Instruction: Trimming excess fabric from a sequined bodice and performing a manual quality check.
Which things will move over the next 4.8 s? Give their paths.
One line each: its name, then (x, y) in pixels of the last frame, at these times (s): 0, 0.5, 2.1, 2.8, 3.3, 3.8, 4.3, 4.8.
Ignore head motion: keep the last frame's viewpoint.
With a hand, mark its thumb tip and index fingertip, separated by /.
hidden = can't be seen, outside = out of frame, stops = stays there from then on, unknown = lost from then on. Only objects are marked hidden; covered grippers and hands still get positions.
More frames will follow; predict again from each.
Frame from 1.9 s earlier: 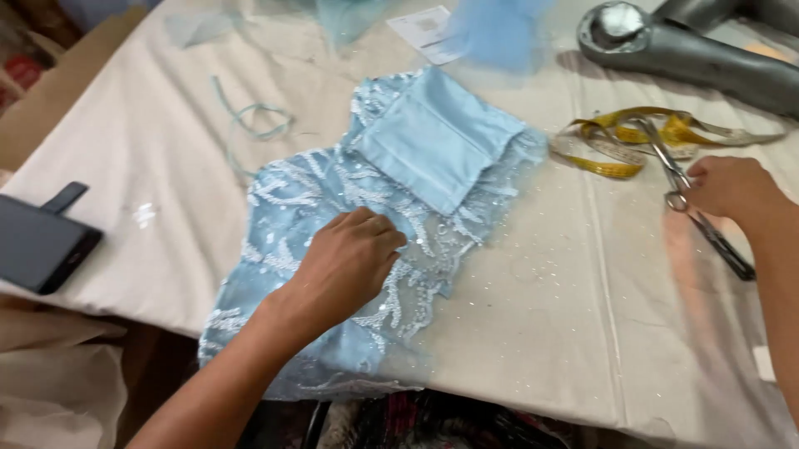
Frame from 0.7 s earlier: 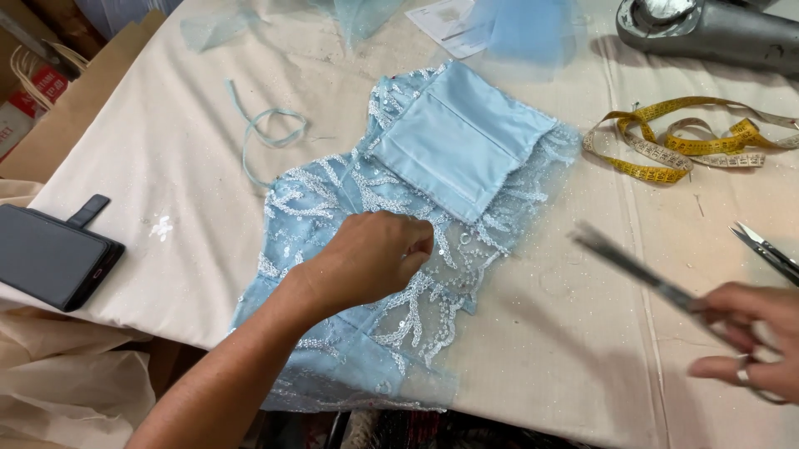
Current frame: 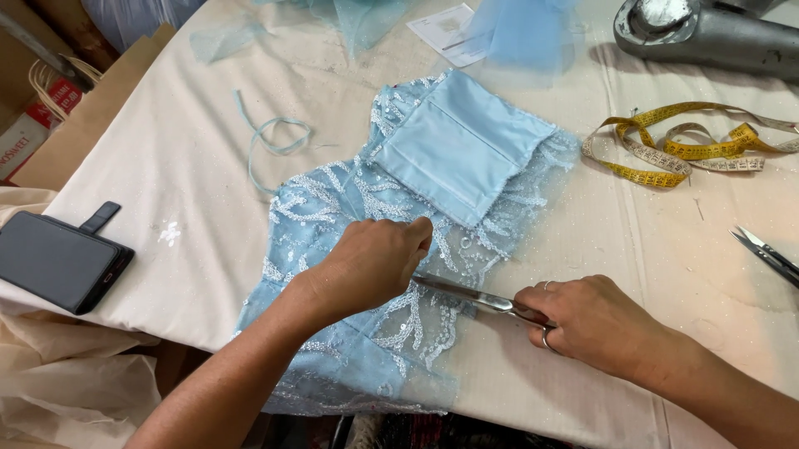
light blue sequined bodice: (381, 210) (382, 208) (384, 230) (419, 190) stops
large silver scissors: (496, 303) (495, 301) (683, 254) stops
left hand: (405, 247)/(405, 262) (409, 245)/(409, 260) (447, 375)/(435, 363) (463, 330)/(462, 309) unknown
right hand: (535, 327)/(532, 320) (531, 325)/(530, 318) (462, 225)/(467, 213) outside (630, 27)/(626, 4) (482, 190)/(498, 140) (488, 211)/(500, 147) (496, 269)/(495, 199)

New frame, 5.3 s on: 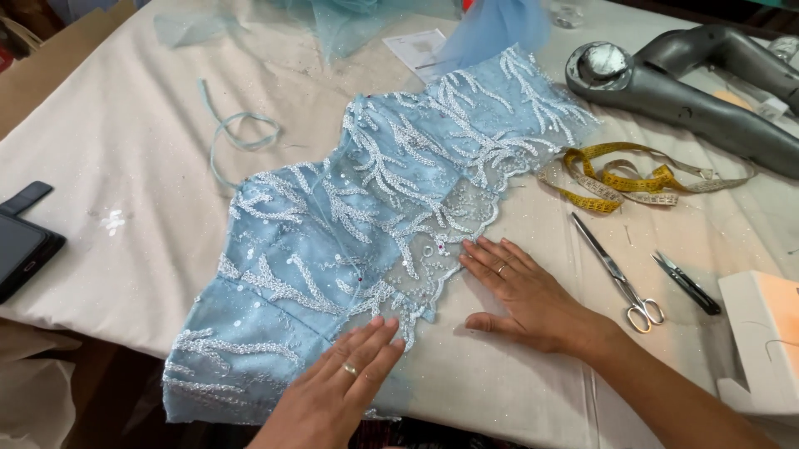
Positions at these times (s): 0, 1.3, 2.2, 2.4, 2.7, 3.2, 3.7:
light blue sequined bodice: (381, 200) (380, 203) (395, 197) (395, 197) (392, 196) (389, 178) (382, 171)
left hand: (402, 425)/(403, 338) (363, 125)/(342, 130) (415, 141)/(391, 110) (489, 238)/(482, 192) (498, 256)/(493, 202) (512, 233)/(499, 180) (513, 203)/(499, 159)
right hand: (464, 321)/(458, 251) (408, 263)/(446, 206) (467, 219)/(497, 184) (520, 186)/(529, 175) (506, 176)/(522, 171) (516, 144)/(518, 134) (533, 136)/(534, 122)

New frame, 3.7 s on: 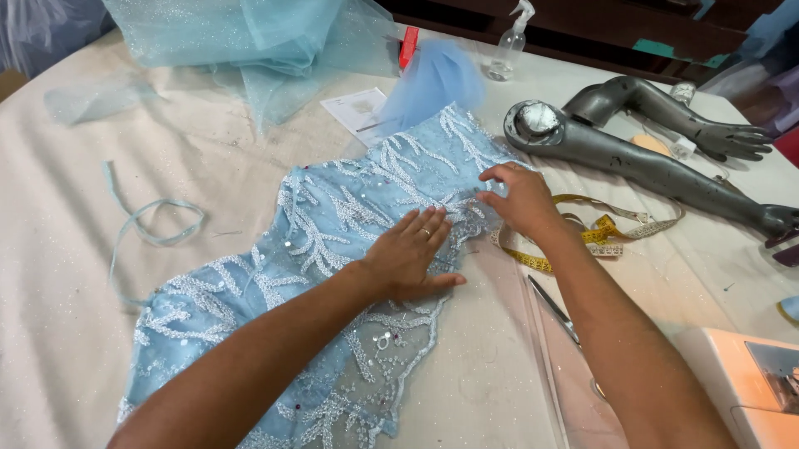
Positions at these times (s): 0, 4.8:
light blue sequined bodice: (322, 264) (222, 83)
left hand: (469, 282)/(450, 227) outside

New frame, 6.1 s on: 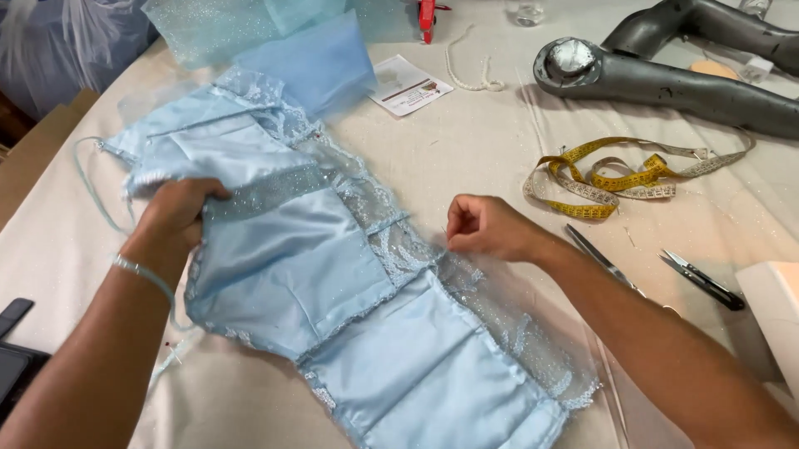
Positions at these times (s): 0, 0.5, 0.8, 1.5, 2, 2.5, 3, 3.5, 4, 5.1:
light blue sequined bodice: (275, 206) (314, 145) (306, 161) (309, 185) (270, 224) (385, 213) (389, 239) (372, 227) (378, 228) (386, 223)
left hand: (230, 187)/(219, 182) (275, 107)/(254, 107) (231, 170)/(210, 146) (193, 181)/(209, 155) (247, 110)/(237, 78) (449, 162)/(457, 140) (336, 231)/(315, 257) (336, 245)/(325, 243) (338, 250)/(312, 240) (499, 334)/(464, 268)
right hand: (453, 246)/(455, 235) (480, 395)/(480, 394) (520, 364)/(501, 360) (421, 375)/(426, 373) (453, 398)/(443, 394) (570, 396)/(581, 409) (550, 341)/(539, 328) (389, 345)/(377, 299) (394, 379)/(374, 305) (452, 195)/(456, 193)

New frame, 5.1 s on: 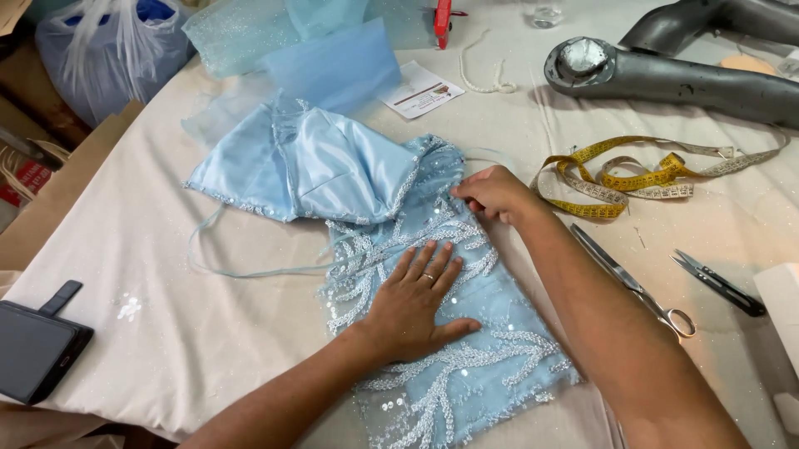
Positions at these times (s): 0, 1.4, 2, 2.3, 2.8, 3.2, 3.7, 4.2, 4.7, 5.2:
left hand: (485, 326)/(459, 263) (484, 331)/(458, 264) (462, 356)/(422, 275) (469, 354)/(422, 278) (471, 369)/(438, 285) (427, 336)/(419, 279) (323, 280)/(316, 285) (376, 276)/(339, 265) (380, 278)/(349, 274) (385, 267)/(371, 258)
right hand: (455, 193)/(461, 192) (465, 251)/(454, 226) (439, 282)/(454, 226) (464, 275)/(465, 237) (460, 364)/(470, 284) (602, 291)/(569, 261) (543, 312)/(520, 296) (396, 283)/(399, 272) (395, 283)/(399, 282) (397, 291)/(401, 291)

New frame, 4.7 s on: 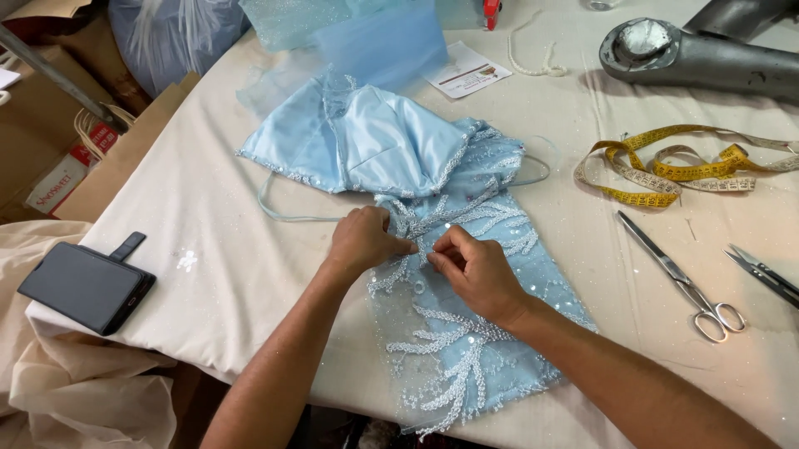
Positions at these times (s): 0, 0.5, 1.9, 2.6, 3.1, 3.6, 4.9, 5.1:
left hand: (415, 249)/(385, 244) (420, 240)/(407, 231) (419, 234)/(411, 218) (410, 234)/(399, 222) (382, 230)/(338, 238) (410, 307)/(419, 290) (461, 421)/(461, 366) (463, 410)/(459, 376)
right hand: (431, 253)/(434, 253) (433, 261)/(437, 261) (437, 268)/(440, 271) (429, 267)/(436, 257) (409, 342)/(407, 261) (609, 230)/(609, 245) (581, 276)/(575, 272) (547, 344)/(538, 341)

